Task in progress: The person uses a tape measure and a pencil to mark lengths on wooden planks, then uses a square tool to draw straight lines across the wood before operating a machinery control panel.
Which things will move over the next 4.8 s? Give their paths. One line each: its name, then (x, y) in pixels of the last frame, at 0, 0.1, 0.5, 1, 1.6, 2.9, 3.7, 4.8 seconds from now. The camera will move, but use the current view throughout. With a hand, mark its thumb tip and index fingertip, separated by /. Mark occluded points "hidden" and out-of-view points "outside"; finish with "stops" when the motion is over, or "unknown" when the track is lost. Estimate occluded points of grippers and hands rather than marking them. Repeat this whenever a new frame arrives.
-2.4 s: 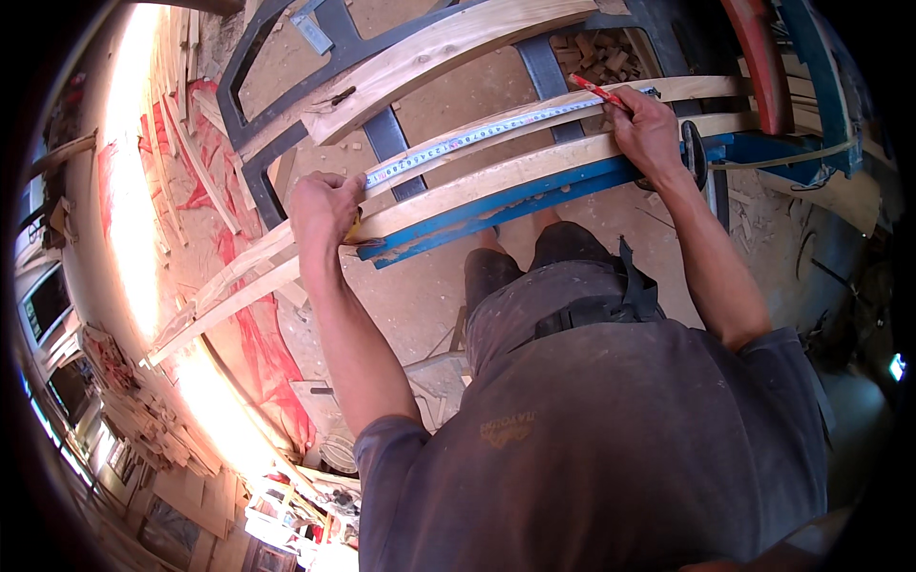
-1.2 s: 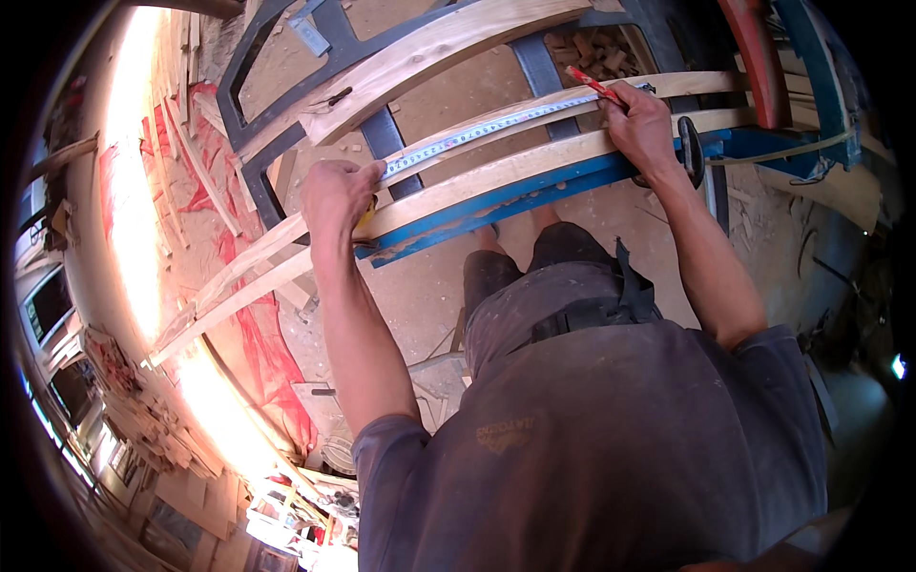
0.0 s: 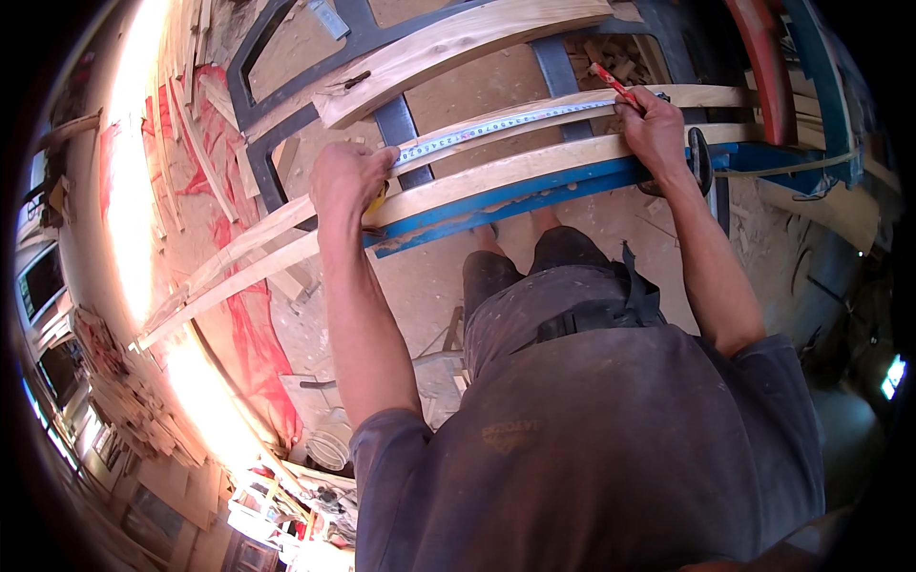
yellow tape measure: (482, 129) (480, 131) (485, 128) (501, 129) (524, 118) (512, 124) (507, 129) (501, 129)
red pencil: (615, 84) (616, 84) (618, 88) (735, 92) (688, 105) (683, 103) (659, 110) (654, 107)
left hand: (392, 154)/(372, 172) (392, 154)/(373, 172) (390, 154)/(374, 172) (374, 158)/(361, 179) (362, 162)/(349, 185) (397, 160)/(380, 178) (398, 164)/(375, 179) (405, 155)/(387, 176)
right hand: (621, 102)/(622, 102) (621, 102)/(622, 101) (621, 105)/(621, 102) (727, 74)/(694, 80) (670, 97)/(666, 89) (681, 102)/(671, 88) (656, 110)/(648, 98) (651, 107)/(642, 99)

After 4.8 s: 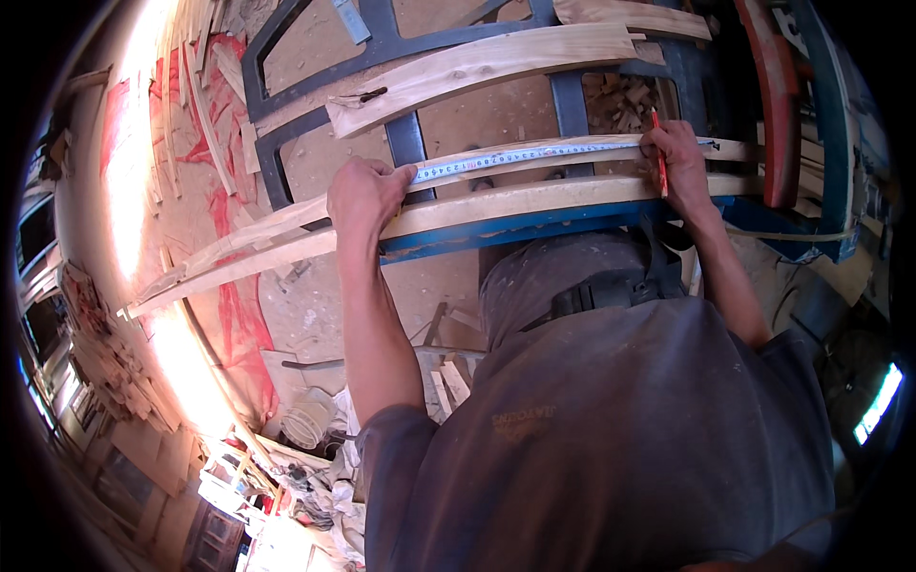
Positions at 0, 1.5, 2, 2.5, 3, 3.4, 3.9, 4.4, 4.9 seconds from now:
yellow tape measure: (508, 157) (534, 154) (508, 149) (500, 148) (496, 149) (494, 151) (493, 153) (561, 151) (604, 148)
red pencil: (660, 153) (739, 136) (701, 125) (694, 131) (690, 131) (692, 132) (692, 133) (696, 167) (698, 168)
left hand: (412, 171)/(392, 188) (396, 174)/(374, 188) (375, 169)/(364, 191) (369, 169)/(358, 191) (370, 170)/(358, 192) (372, 170)/(361, 194) (370, 171)/(361, 193) (386, 169)/(373, 186) (491, 149)/(471, 163)
right hand: (657, 153)/(650, 144) (724, 124)/(711, 111) (676, 132)/(679, 138) (676, 135)/(666, 137) (674, 136)/(667, 140) (675, 137)/(666, 138) (675, 136)/(665, 136) (689, 159)/(688, 142) (693, 157)/(695, 142)

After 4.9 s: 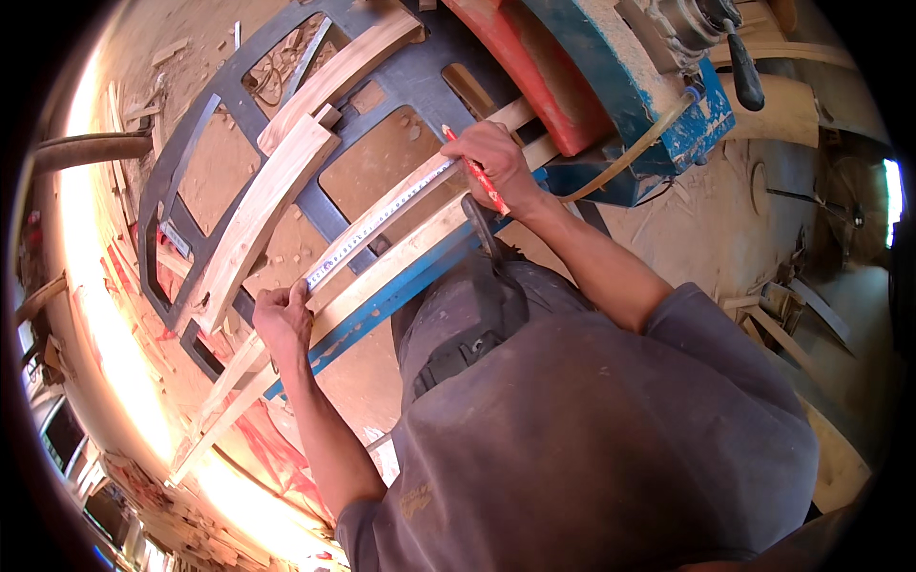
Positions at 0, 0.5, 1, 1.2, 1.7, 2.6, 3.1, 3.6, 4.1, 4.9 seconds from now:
red pencil: (477, 172) (478, 167) (479, 166) (478, 166) (478, 166) (477, 170) (479, 169) (456, 142) (468, 117) (463, 121)
left hand: (301, 282)/(298, 299) (313, 268)/(308, 285) stops
right hand: (468, 162)/(450, 152) (468, 154)/(452, 149) (466, 154)/(453, 147) (465, 154)/(452, 146) (460, 156)/(451, 146) (460, 156)/(452, 148) (461, 155)/(453, 148) (432, 160)/(424, 150) (436, 145)/(442, 146) (433, 148)/(437, 149)

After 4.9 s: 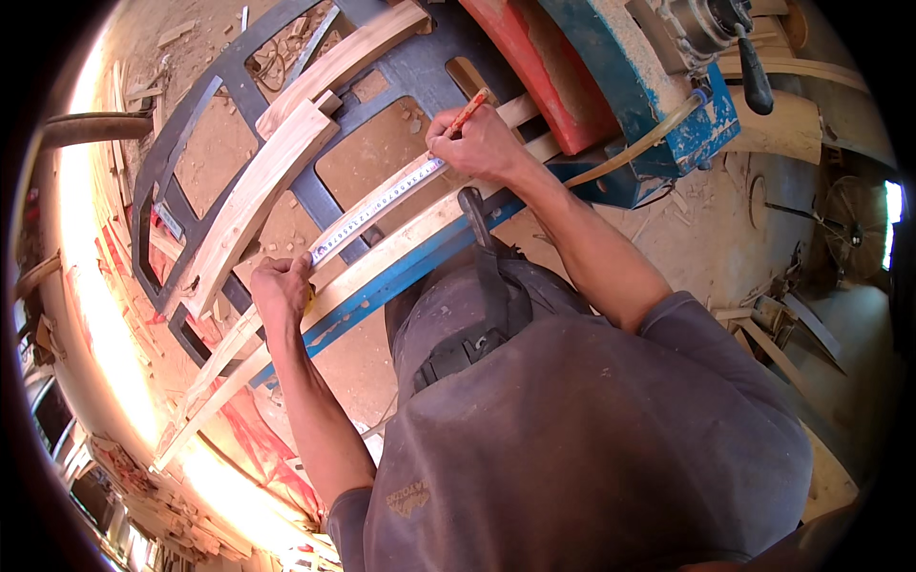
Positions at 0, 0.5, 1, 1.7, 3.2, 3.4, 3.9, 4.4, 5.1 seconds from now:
yellow tape measure: (372, 212) (372, 212) (375, 208) (316, 230) (211, 255) (196, 246) (178, 266) (304, 234) (357, 222)
red pencil: (465, 114) (465, 113) (474, 141) (471, 150) (504, 140) (508, 138) (399, 195) (433, 181) (398, 204)
long thin curved wooden plank: (322, 242) (322, 242) (322, 242) (336, 241) (329, 252) (328, 252) (300, 257) (307, 253) (334, 223)
left hand: (306, 256)/(302, 269) (305, 255)/(300, 269) (305, 256)/(299, 273) (265, 302)/(268, 312) (223, 317)/(222, 312) (210, 292)/(208, 289) (188, 306)/(190, 302) (266, 276)/(275, 274) (311, 246)/(314, 247)
right hand: (433, 140)/(437, 142) (434, 139)/(437, 142) (453, 138)/(442, 127) (464, 142)/(456, 136) (487, 158)/(492, 122) (489, 160)/(492, 127) (392, 204)/(391, 181) (415, 193)/(416, 167) (394, 195)/(390, 191)

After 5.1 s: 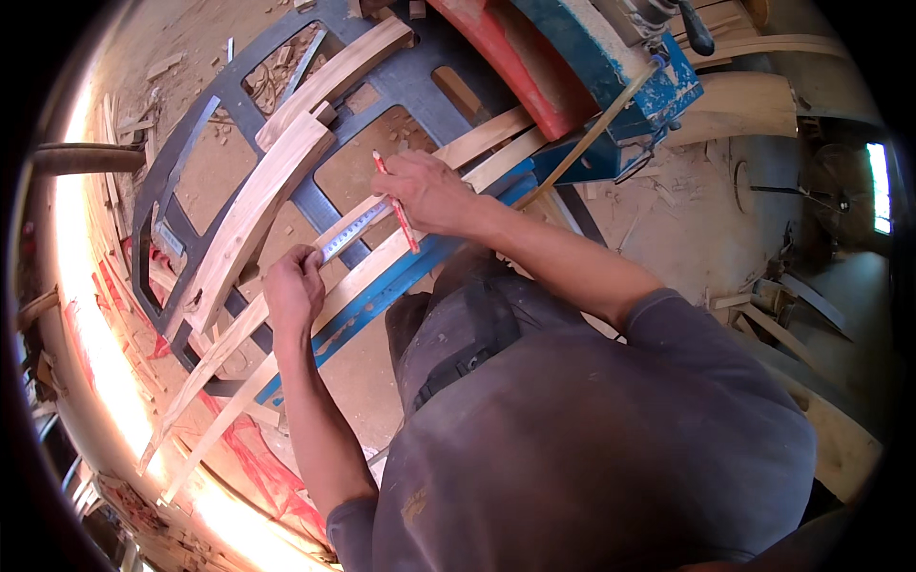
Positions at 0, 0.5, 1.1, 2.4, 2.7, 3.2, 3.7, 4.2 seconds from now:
yellow tape measure: (358, 226) (385, 206) (376, 213) (386, 207) stops
red pencil: (396, 204) (463, 156) (437, 180) (464, 160) (458, 164) (447, 169) stops
left hand: (313, 253)/(315, 255) (330, 246)/(318, 264) (327, 244)/(315, 264) (325, 246)/(316, 271) (328, 245)/(314, 270) stops
right hand: (392, 197)/(388, 192) (455, 151)/(455, 149) (428, 174)/(427, 171) (450, 157)/(452, 150) (444, 163)/(446, 156) (432, 169)/(435, 161) stops

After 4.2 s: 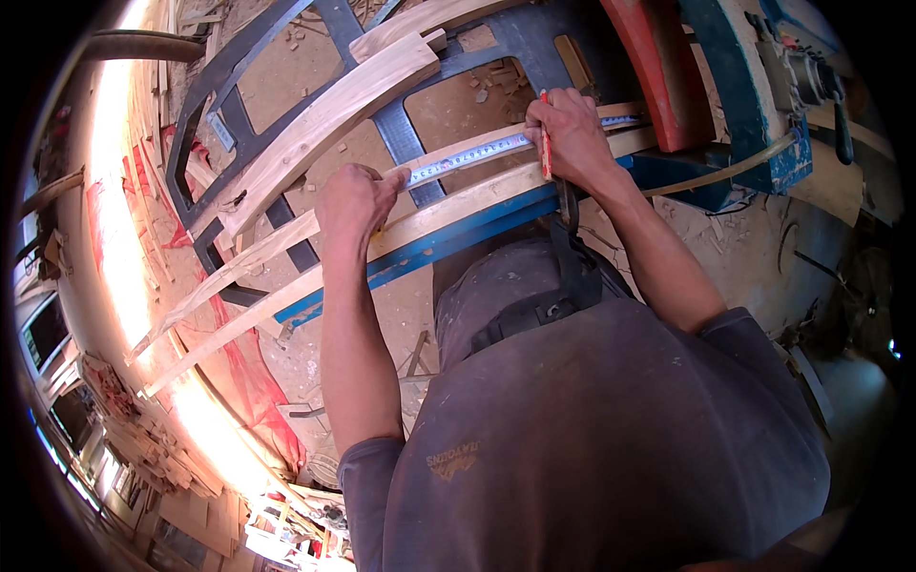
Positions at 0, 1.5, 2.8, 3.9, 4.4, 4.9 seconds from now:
yellow tape measure: (469, 156) (470, 157) (480, 152) (491, 152) (493, 150) (462, 154)
red pencil: (545, 136) (563, 140) (578, 131) (585, 147) (555, 101) (534, 114)
left hand: (407, 176)/(382, 200) (401, 177)/(382, 198) (410, 174)/(386, 198) (401, 177)/(374, 200) (401, 176)/(372, 198) (375, 184)/(345, 209)
right hand: (532, 132)/(536, 128) (548, 134)/(554, 127) (562, 124)/(569, 118) (582, 137)/(578, 106) (558, 149)/(556, 125) (539, 136)/(527, 124)

